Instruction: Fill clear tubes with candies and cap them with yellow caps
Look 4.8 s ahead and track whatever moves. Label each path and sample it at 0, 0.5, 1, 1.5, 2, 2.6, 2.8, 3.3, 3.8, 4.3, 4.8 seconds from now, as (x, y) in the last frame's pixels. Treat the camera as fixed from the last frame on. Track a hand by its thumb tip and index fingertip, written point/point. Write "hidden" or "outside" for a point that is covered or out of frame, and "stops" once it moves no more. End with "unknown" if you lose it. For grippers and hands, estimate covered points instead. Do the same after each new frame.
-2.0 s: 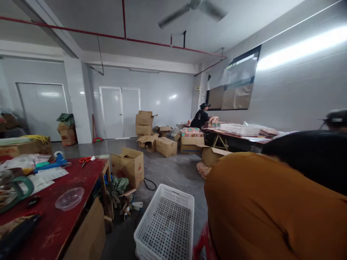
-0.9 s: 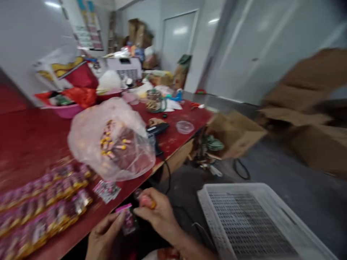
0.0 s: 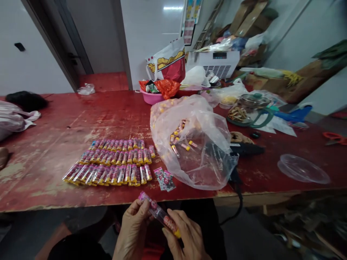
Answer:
clear tube with yellow cap: (168, 222) (158, 227) (154, 229) (158, 228) (159, 228) (155, 224) (148, 216) (132, 148) hidden hidden hidden
pink printed wrapper sleeve: (149, 204) (150, 213) (151, 217) (156, 223) (157, 223) (153, 219) (146, 211) (133, 145) hidden hidden hidden
left hand: (148, 200)/(147, 201) (154, 216)/(151, 208) (153, 223)/(155, 212) (160, 237)/(162, 220) (162, 234)/(163, 222) (157, 229)/(157, 213) (151, 221)/(151, 208) (135, 150)/(132, 148) (142, 140)/(139, 141) (146, 200)/(148, 201) (150, 223)/(152, 227)
right hand: (171, 229)/(168, 213) (160, 236)/(160, 214) (168, 238)/(158, 228) (176, 245)/(167, 238) (175, 243)/(169, 239) (167, 234)/(161, 229) (164, 233)/(157, 238) (184, 197)/(182, 201) unknown

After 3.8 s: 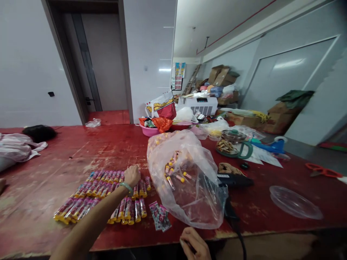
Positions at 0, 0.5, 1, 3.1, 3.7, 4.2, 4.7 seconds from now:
clear tube with yellow cap: (171, 183) (171, 183) (171, 183) (179, 190) outside outside outside
pink printed wrapper sleeve: hidden (163, 221) (164, 216) outside (121, 257) (120, 258) outside
left hand: (141, 171)/(137, 172) (140, 242)/(142, 244) outside outside/(135, 254) (123, 251)/(124, 252) outside outside

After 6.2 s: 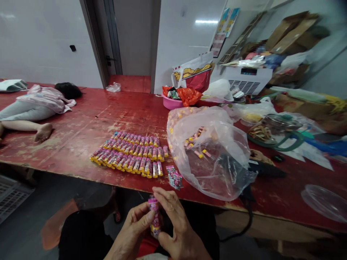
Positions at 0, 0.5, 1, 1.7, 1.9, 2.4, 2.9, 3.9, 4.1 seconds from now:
clear tube with yellow cap: (155, 220) (155, 222) (157, 215) (156, 212) (156, 212) (154, 210) (154, 215) (152, 168) (154, 161)
pink printed wrapper sleeve: (155, 214) (155, 216) (155, 209) (154, 207) (154, 206) (151, 205) (154, 210) (152, 166) (154, 159)
left hand: (155, 212)/(161, 203) (156, 211)/(161, 208) (155, 210)/(160, 199) (156, 212)/(159, 201) (156, 213)/(159, 200) (153, 210)/(156, 199) (155, 213)/(158, 201) (155, 171)/(153, 162) (155, 164)/(153, 157)
right hand: (168, 232)/(157, 197) (163, 229)/(154, 202) (170, 223)/(163, 212) (170, 218)/(160, 216) (171, 221)/(161, 216) (170, 219)/(163, 221) (168, 228)/(163, 232) (185, 201)/(183, 208) (185, 203)/(185, 211)

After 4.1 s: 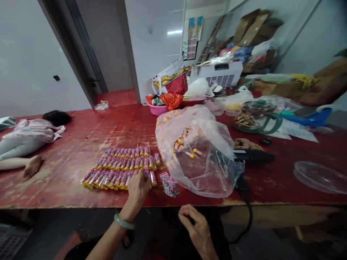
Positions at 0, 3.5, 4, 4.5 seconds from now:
clear tube with yellow cap: (197, 152) hidden (203, 161) (210, 172)
right hand: (181, 212)/(182, 220) (189, 165)/(193, 163) (200, 163)/(198, 161) (201, 171)/(204, 167)

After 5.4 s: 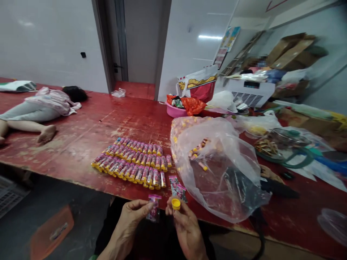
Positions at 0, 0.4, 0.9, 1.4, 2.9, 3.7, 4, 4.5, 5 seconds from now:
clear tube with yellow cap: (176, 205) (172, 227) (173, 225) (167, 224) (168, 230) (166, 221) (163, 221) (161, 218) (162, 218)
pink printed wrapper sleeve: (153, 207) (151, 203) (152, 202) (151, 203) (165, 222) (163, 215) (161, 214) stops
left hand: (154, 204)/(152, 208) (151, 198)/(149, 203) (153, 200)/(149, 204) (153, 202)/(150, 208) (173, 243)/(176, 232) (170, 233)/(173, 226) (167, 227)/(169, 218) stops
right hand: (177, 211)/(170, 204) (179, 227)/(174, 216) (177, 229)/(182, 225) (172, 231)/(175, 225) (182, 247)/(175, 235) (180, 241)/(172, 228) (176, 240)/(170, 231) (175, 237)/(169, 224) (175, 237)/(168, 226)

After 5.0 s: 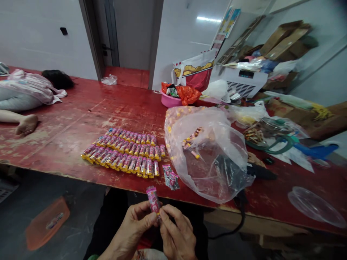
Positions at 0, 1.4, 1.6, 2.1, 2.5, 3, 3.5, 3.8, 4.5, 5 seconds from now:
clear tube with yellow cap: (155, 205) (154, 162) hidden hidden hidden hidden hidden hidden hidden hidden
pink printed wrapper sleeve: (153, 200) (155, 159) hidden hidden hidden hidden hidden hidden hidden hidden
pink printed wrapper sleeve: hidden hidden hidden (173, 178) (172, 180) (161, 191) (154, 187) (151, 189) (153, 186) (146, 182)
pink printed wrapper sleeve: hidden hidden hidden hidden hidden (165, 190) (170, 184) (171, 175) (172, 182) (172, 182)
clear tube with yellow cap: (195, 154) (195, 154) (195, 154) (195, 154) (195, 154) (195, 154) (195, 154) (195, 154) (195, 154) (197, 168)
right hand: (166, 221)/(159, 212) (152, 162)/(155, 158) (163, 165)/(162, 163) (176, 180)/(172, 181) (178, 179)/(172, 183) (173, 196)/(169, 191) (172, 182)/(170, 190) (172, 174)/(173, 174) (193, 163)/(190, 166) (192, 168)/(190, 167)

